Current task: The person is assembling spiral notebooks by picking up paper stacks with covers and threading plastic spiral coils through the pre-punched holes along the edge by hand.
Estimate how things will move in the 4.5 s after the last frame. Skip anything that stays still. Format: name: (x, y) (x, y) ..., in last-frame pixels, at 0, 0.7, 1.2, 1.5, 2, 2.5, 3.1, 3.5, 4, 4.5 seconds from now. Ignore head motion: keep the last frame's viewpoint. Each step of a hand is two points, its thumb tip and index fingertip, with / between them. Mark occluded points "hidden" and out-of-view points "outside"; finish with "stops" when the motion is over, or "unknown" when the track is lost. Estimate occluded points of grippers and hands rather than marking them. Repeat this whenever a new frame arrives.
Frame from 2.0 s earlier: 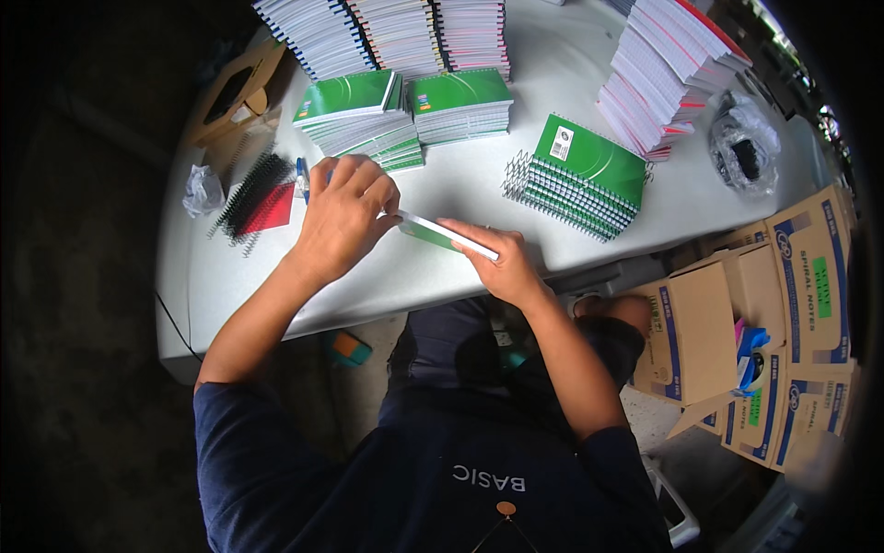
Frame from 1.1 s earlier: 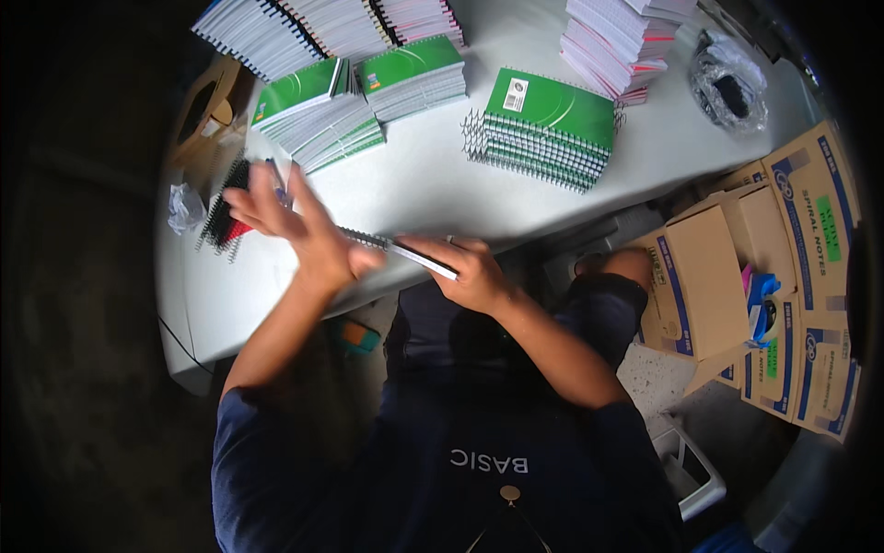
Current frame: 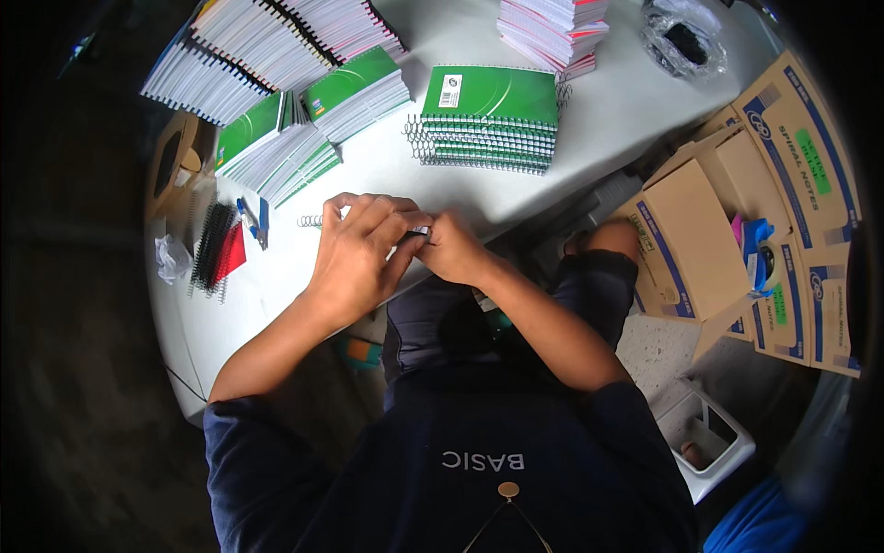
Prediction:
green notebook: (394, 232) (487, 62) (496, 86) stops
green notebook: (348, 82) (348, 82) (348, 82) (354, 75) (362, 223) (370, 216) (374, 213) (371, 214) (375, 220) (375, 233)
black spiral coil: (362, 225) (481, 37) (499, 58) stops
black spiral coil: hidden hidden hidden hidden hidden hidden (247, 241) (307, 230) (294, 230) (307, 234)
left hand: (416, 248)/(423, 222) (476, 108)/(474, 77) (378, 77)/(363, 75) (324, 97)/(322, 79) (333, 229)/(321, 205) (234, 250)/(222, 246) (251, 233)/(260, 235) (296, 222)/(310, 250) (316, 233)/(309, 218) (334, 238)/(295, 188)
right hand: (402, 243)/(392, 231) (565, 95)/(577, 77) (549, 113)/(573, 108) (498, 128)/(501, 99) (376, 213)/(351, 184) (387, 219)/(366, 201) (389, 219)/(368, 199) (391, 217)/(368, 199) (391, 220)/(370, 205) (393, 237)/(371, 220)

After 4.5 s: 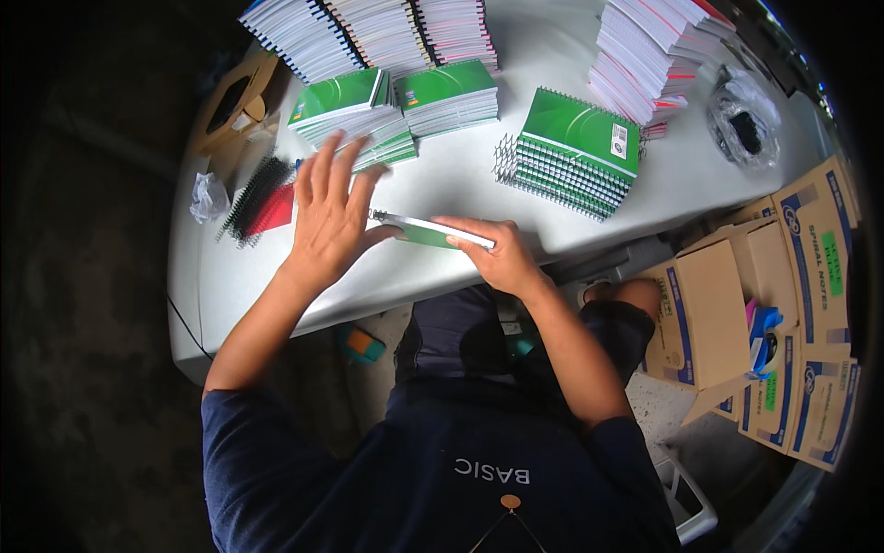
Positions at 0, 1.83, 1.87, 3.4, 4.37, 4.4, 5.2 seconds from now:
green notebook: (435, 232) (438, 242) (439, 241) (580, 131) stops
green notebook: (445, 84) (445, 84) (445, 84) (437, 75) (440, 219) (442, 218) (450, 214)
black spiral coil: (373, 214) (425, 230) (426, 228) (570, 155) stops
left hand: (393, 226)/(372, 166) (471, 251)/(478, 222) (474, 251)/(479, 222) (440, 84)/(430, 69) (272, 196)/(260, 194) (276, 194)/(263, 193) (379, 202)/(377, 212)
right hand: (451, 240)/(435, 219) (451, 244)/(442, 232) (450, 243)/(442, 230) (616, 200)/(658, 178) (451, 224)/(438, 199) (455, 223)/(442, 196) (465, 223)/(449, 198)

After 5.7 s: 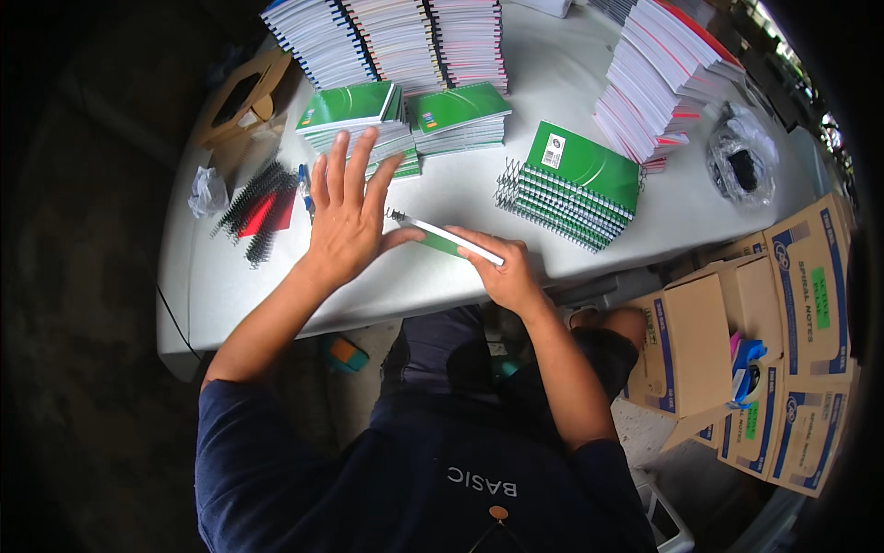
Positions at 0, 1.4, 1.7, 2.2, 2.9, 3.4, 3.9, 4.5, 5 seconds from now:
green notebook: (447, 241) (448, 273) (447, 248) (452, 249) (487, 245) (605, 164) (578, 155) stops
green notebook: (460, 106) (460, 106) (460, 106) (460, 106) (460, 106) (460, 106) (462, 101) (440, 246) (443, 238)
black spiral coil: (392, 214) (449, 268) (438, 235) (446, 235) (494, 225) (613, 143) (589, 130) stops
left hand: (415, 237)/(392, 164) (485, 319)/(477, 235) (473, 275)/(489, 251) (477, 256)/(494, 247) (487, 229)/(495, 182) (580, 172)/(582, 155) (450, 114)/(445, 98) (280, 202)/(264, 188) (275, 187)/(269, 179)
right hand: (459, 254)/(449, 229) (452, 282)/(443, 252) (454, 267)/(452, 256) (450, 258)/(455, 245) (487, 241)/(494, 214) (645, 196)/(653, 178) (632, 223)/(650, 210) (461, 250)/(442, 222) (458, 246)/(447, 223)

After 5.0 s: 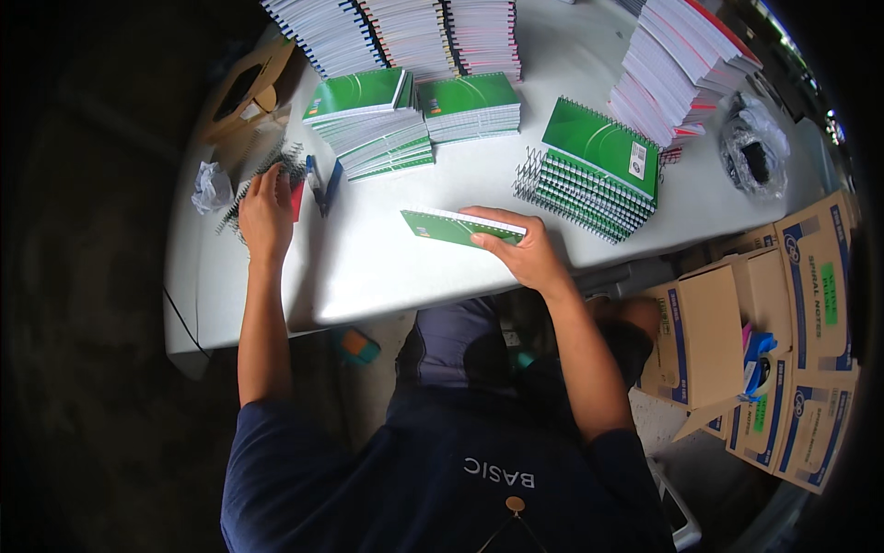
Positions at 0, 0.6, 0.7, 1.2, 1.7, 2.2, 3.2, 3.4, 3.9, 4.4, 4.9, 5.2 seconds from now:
green notebook: (460, 228) (460, 225) (461, 224) (459, 229) (464, 260) (472, 268) (481, 254) (474, 246) (483, 240) (611, 148) stops
black spiral coil: (271, 173) (389, 211) (392, 209) (371, 204) (371, 222) (397, 222) (467, 233) (476, 231) (490, 242) (598, 170) stops
left hand: (280, 179)/(274, 170) (385, 206)/(382, 227) (387, 202)/(384, 231) (400, 209)/(396, 205) (442, 301)/(403, 221) (452, 333)/(428, 251) (496, 281)/(509, 248) (504, 265)/(520, 247) (506, 256)/(516, 239) (544, 128)/(532, 97) (525, 103)/(523, 130) (524, 105)/(524, 135)
right hand: (476, 236)/(464, 212) (476, 235)/(465, 210) (475, 234)/(466, 212) (473, 237)/(461, 218) (471, 265)/(460, 242) (477, 277)/(463, 252) (475, 257)/(469, 234) (472, 256)/(470, 240) (478, 248)/(477, 223) (653, 187)/(657, 159) (620, 179)/(649, 185) (623, 170)/(649, 182)

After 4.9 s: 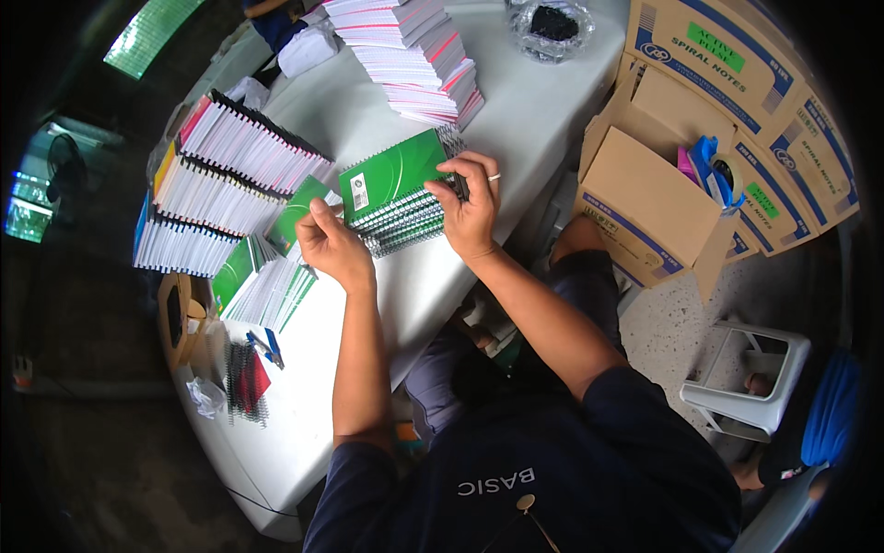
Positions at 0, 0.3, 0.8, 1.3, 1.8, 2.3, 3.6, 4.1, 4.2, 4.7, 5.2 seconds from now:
green notebook: (294, 213) (294, 213) (298, 207) (299, 202) (350, 293) (351, 312) (357, 307) (369, 343) (367, 339) (372, 359) (378, 345)
black spiral coil: hidden hidden hidden hidden hidden hidden (298, 328) (299, 350) (301, 352) (335, 362) (353, 341)
left hand: (313, 203)/(334, 217) (314, 205)/(338, 219) (306, 218)/(293, 205) (305, 209)/(302, 205) (343, 332)/(318, 302) (321, 337)/(313, 318) (317, 328)/(307, 314) (354, 350)/(266, 339) (420, 391)/(352, 350) (340, 353)/(272, 333) (412, 364)/(327, 318)
right hand: (421, 181)/(444, 163) (419, 172)/(446, 158) (431, 195)/(453, 164) (362, 276)/(348, 268) (348, 279)/(332, 270) (362, 313)/(345, 302) (371, 306)/(350, 296) (381, 342)/(357, 332) (380, 340)/(358, 324) (392, 355)/(354, 352) (397, 343)/(367, 332)

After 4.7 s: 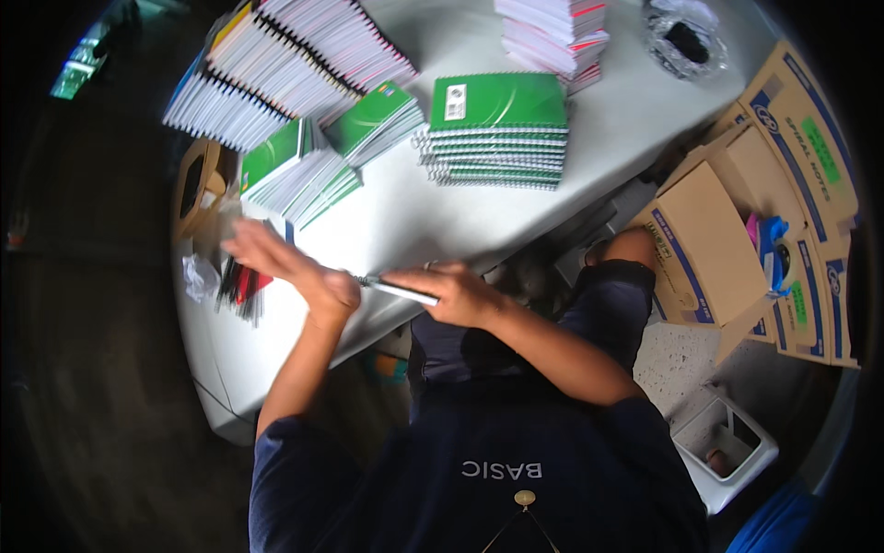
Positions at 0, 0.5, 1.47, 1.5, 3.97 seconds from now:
green notebook: (398, 289) (409, 277) (407, 246) (408, 245) (493, 99)
black spiral coil: (356, 279) (394, 265) (404, 240) (405, 238) (495, 68)
left hand: (366, 272)/(297, 228) (443, 310)/(374, 231) (440, 253)/(443, 231) (441, 253)/(446, 230) (389, 90)/(387, 101)
right hand: (420, 293)/(384, 275) (430, 281)/(404, 260) (414, 257)/(418, 246) (414, 255)/(416, 243) (535, 121)/(556, 115)

